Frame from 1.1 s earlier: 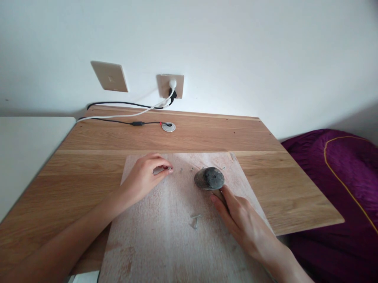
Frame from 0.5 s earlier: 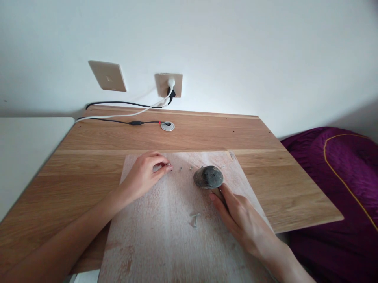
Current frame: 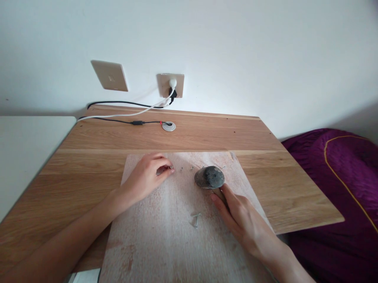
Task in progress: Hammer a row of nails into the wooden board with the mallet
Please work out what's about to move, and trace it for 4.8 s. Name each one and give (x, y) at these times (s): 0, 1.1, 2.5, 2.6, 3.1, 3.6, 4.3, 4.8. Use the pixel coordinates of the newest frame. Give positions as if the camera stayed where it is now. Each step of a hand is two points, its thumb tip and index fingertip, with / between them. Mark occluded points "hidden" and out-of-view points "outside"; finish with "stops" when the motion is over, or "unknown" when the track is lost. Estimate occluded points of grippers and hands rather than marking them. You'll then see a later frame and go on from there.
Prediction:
rubber mallet: (212, 180) (212, 180) (210, 180) (211, 180) (210, 181) (183, 168) (191, 163) (184, 168)
right hand: (212, 196)/(214, 203) (212, 196)/(215, 205) (210, 196)/(213, 203) (211, 197)/(213, 203) (210, 198)/(213, 205) (188, 184)/(186, 188) (190, 179)/(195, 188) (187, 184)/(191, 193)

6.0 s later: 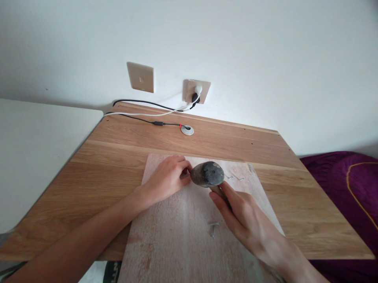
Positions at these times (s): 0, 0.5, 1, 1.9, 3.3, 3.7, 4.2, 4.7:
rubber mallet: (210, 177) (216, 183) (231, 195) (231, 194) (231, 195) (231, 195) (232, 195) (222, 189)
left hand: (186, 175)/(189, 177) (187, 176)/(190, 175) (205, 198)/(201, 202) (183, 165)/(184, 167) (183, 170)/(185, 173) (185, 171)/(185, 174) (183, 171)/(181, 172) (181, 171)/(181, 175)
right hand: (211, 193)/(214, 204) (218, 200)/(223, 212) (233, 212)/(231, 220) (235, 211)/(233, 220) (233, 213)/(234, 223) (233, 211)/(235, 223) (234, 212)/(235, 223) (224, 208)/(231, 221)

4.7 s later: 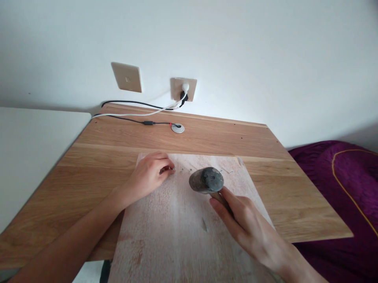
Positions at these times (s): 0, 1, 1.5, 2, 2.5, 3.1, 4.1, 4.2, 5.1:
rubber mallet: (209, 183) (196, 164) (193, 167) (196, 167) (217, 194) (215, 195) (218, 193) stops
small metal nail: (204, 225) (204, 225) (204, 225) (204, 225) (204, 225) hidden (162, 168) stops
left hand: (171, 169)/(171, 173) (171, 170)/(175, 173) (175, 175)/(173, 167) (176, 175)/(174, 163) (187, 181)/(184, 184) (202, 224)/(196, 233) (160, 169)/(163, 169) stops
right hand: (211, 200)/(218, 212) (189, 179)/(195, 188) (186, 181)/(189, 189) (190, 181)/(196, 190) (223, 206)/(220, 210) (224, 204)/(216, 210) (223, 201)/(219, 210) (223, 202)/(217, 209) (224, 203)/(218, 207)

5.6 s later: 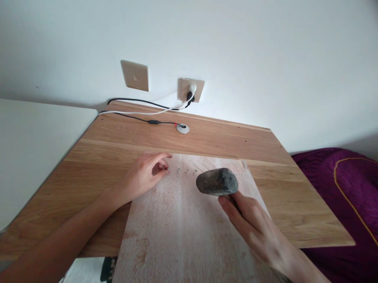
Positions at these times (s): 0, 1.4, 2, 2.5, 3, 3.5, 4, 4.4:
rubber mallet: (220, 185) (177, 170) (230, 185) (254, 227) (237, 223) (363, 216) stops
pale wooden board: (196, 219) (196, 219) (196, 219) (196, 219) (196, 219) (224, 216) (251, 213) (289, 213)
small metal nail: (168, 168) (162, 168) (166, 169) (172, 170) (319, 169) stops
left hand: (164, 169)/(171, 161) (163, 169)/(173, 158) (164, 169)/(174, 158) (168, 170)/(176, 159) (161, 164)/(164, 154) unknown
right hand: (220, 198)/(228, 214) (181, 181)/(181, 189) (227, 193)/(238, 198) (259, 229)/(242, 220) (233, 231)/(224, 214) unknown

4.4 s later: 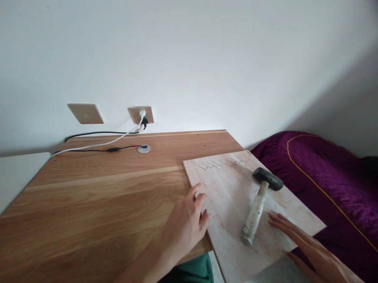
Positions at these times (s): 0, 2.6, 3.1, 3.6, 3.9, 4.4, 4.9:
pale wooden board: (241, 203) (243, 199) (242, 199) (242, 199) (235, 204) (201, 217) (160, 230)
left hand: (204, 211)/(209, 203) (183, 152)/(186, 158) (205, 217)/(204, 197) (210, 236)/(214, 193) (202, 235)/(207, 196) (147, 275)/(167, 211) unknown

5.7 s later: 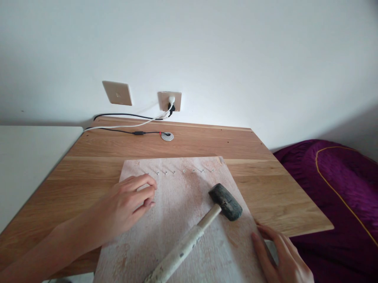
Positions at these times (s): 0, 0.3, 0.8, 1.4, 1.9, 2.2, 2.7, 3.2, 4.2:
small metal nail: (212, 171) (212, 171) (212, 171) (212, 171) (212, 171) (212, 170) (212, 168) (186, 185) (183, 185)
left hand: (149, 197)/(153, 203) (171, 192)/(177, 194) (171, 188)/(163, 193) (170, 188)/(169, 191) (149, 169)/(150, 167) (147, 172)/(148, 173) (146, 173)/(148, 175) (149, 173)/(146, 176) (156, 176)/(154, 179)
right hand: (254, 238)/(255, 230) (255, 237)/(256, 230) (254, 215)/(254, 208) (210, 190)/(207, 183) (216, 167)/(216, 171) (214, 168)/(214, 172) (217, 169)/(213, 170) (192, 186)/(187, 190) (204, 169)/(204, 171)

